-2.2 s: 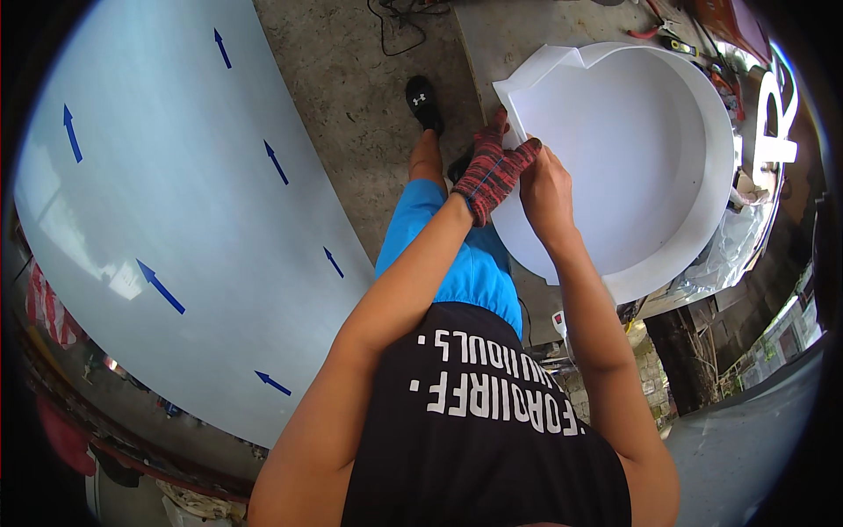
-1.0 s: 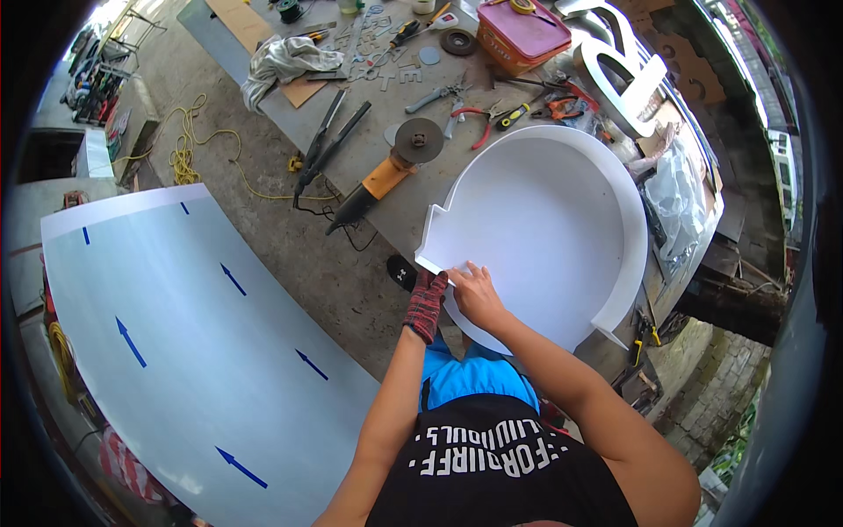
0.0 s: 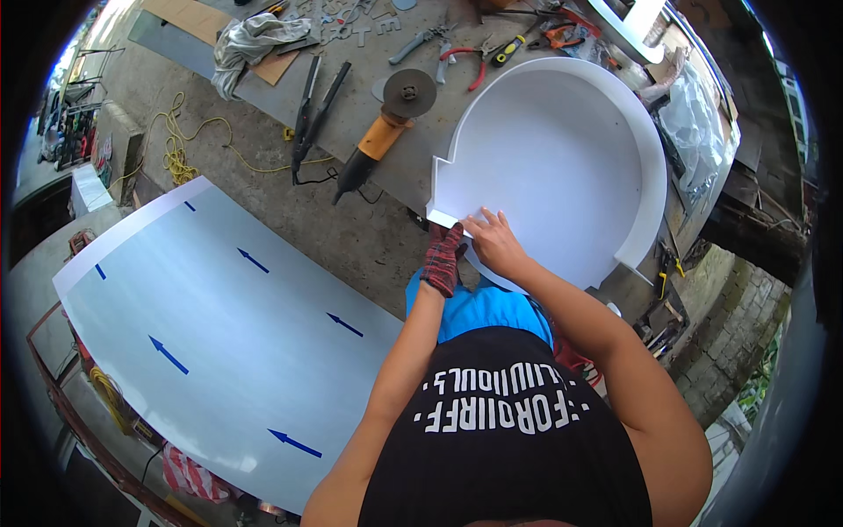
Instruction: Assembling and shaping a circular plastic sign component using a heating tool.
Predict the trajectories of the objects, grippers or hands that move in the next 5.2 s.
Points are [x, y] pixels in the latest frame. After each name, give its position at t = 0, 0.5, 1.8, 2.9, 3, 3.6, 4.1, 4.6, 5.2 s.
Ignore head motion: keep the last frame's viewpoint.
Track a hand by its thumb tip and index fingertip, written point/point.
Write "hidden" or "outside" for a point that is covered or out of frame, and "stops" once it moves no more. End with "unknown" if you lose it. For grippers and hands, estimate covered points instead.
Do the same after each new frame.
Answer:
white circular plastic sign shell with side strip: [551, 174] [544, 175] [546, 171] [533, 187] [534, 191] [537, 190] [532, 180] [527, 172] [528, 174]
small thin grey disc: [381, 88] [381, 88] [381, 88] [419, 216] [421, 214] [436, 213] hidden hidden hidden
left hand: [458, 227]/[451, 215] [418, 213]/[434, 212] [376, 107]/[381, 73] [421, 216]/[413, 211] [423, 215]/[415, 209] [466, 209]/[440, 200] [470, 213]/[441, 208] [475, 220]/[441, 213] [476, 217]/[438, 206]
right hand: [479, 240]/[465, 221] [448, 235]/[450, 228] [489, 251]/[470, 227] [485, 232]/[471, 218] [484, 232]/[471, 217] [482, 231]/[468, 217] [485, 226]/[466, 206] [485, 207]/[457, 195] [487, 207]/[459, 194]

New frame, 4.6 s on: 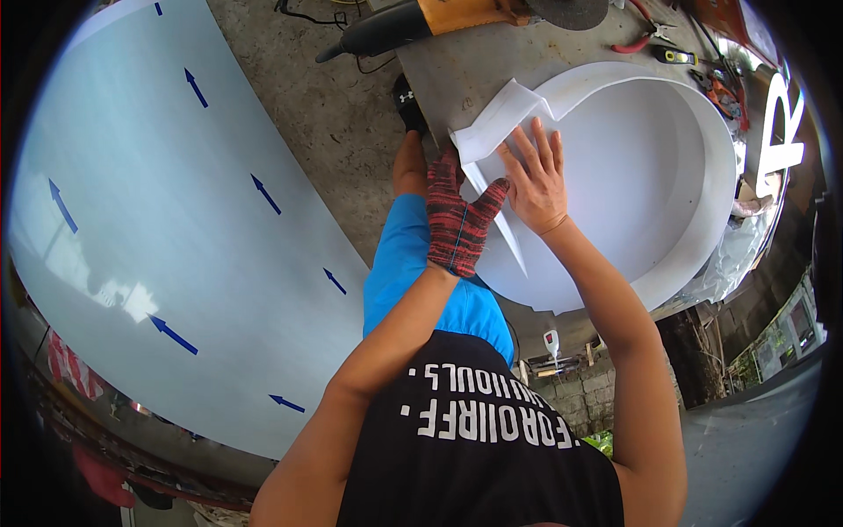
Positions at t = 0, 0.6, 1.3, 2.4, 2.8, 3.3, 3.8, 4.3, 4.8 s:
white circular plastic sign shell with side strip: [599, 184] [600, 189] [599, 197] [587, 231] [590, 218] stops
left hand: [503, 191]/[462, 149] [509, 191]/[465, 140] [479, 168]/[466, 141] [473, 126]/[477, 110] [476, 137]/[485, 115] [497, 147]/[486, 127] [477, 150]/[460, 122] [466, 146]/[457, 113] [456, 140]/[449, 108]
right hand: [514, 174]/[497, 142] [516, 175]/[500, 142] [515, 169]/[499, 137] [496, 166]/[507, 130] [489, 172]/[512, 116] [490, 173]/[499, 133] [492, 178]/[506, 139] stops

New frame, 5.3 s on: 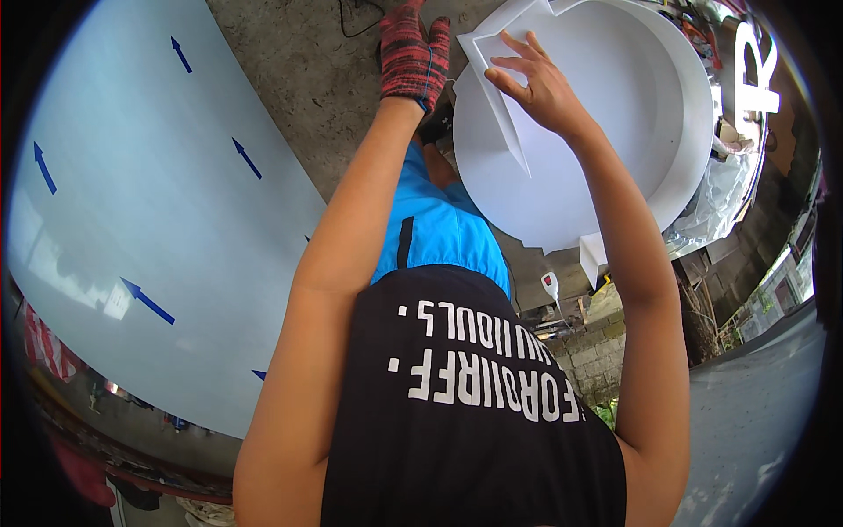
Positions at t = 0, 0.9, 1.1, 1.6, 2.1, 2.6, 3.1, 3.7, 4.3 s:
white circular plastic sign shell with side strip: [584, 124] [576, 120] [575, 120] [578, 124] [580, 129] [565, 135] [573, 135] [581, 133] [581, 131]
small white glue bottle: [551, 283] [551, 283] [551, 283] [551, 283] [551, 283] [551, 283] [543, 284] [588, 157] [553, 115]
left hand: [447, 24]/[427, 0] [519, 104]/[480, 74] [521, 104]/[484, 74] [515, 100]/[479, 71] [479, 91]/[460, 67] [461, 77]/[450, 66] [473, 87]/[456, 67] [479, 92]/[459, 69] [483, 95]/[461, 69]

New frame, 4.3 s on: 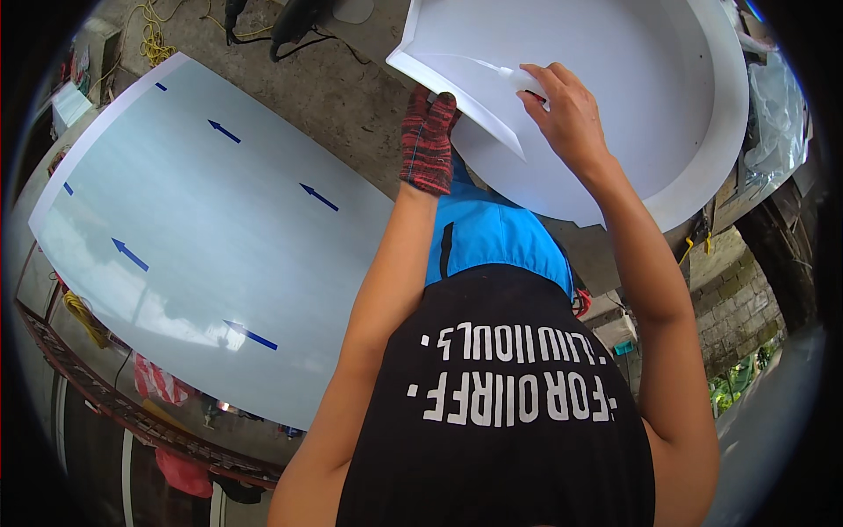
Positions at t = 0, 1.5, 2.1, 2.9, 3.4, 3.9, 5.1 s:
small white glue bottle: [527, 84] [526, 86] [591, 135] [624, 253] stops
left hand: [451, 96]/[433, 73] [449, 96]/[433, 74] [455, 94]/[438, 75] [474, 80]/[450, 65] [484, 80]/[457, 64] [447, 79]/[458, 70] [482, 85]/[466, 69]
right hand: [526, 93]/[526, 69] [524, 95]/[523, 69] [586, 143]/[597, 126] [617, 239]/[618, 245] [432, 64]/[458, 58] stops

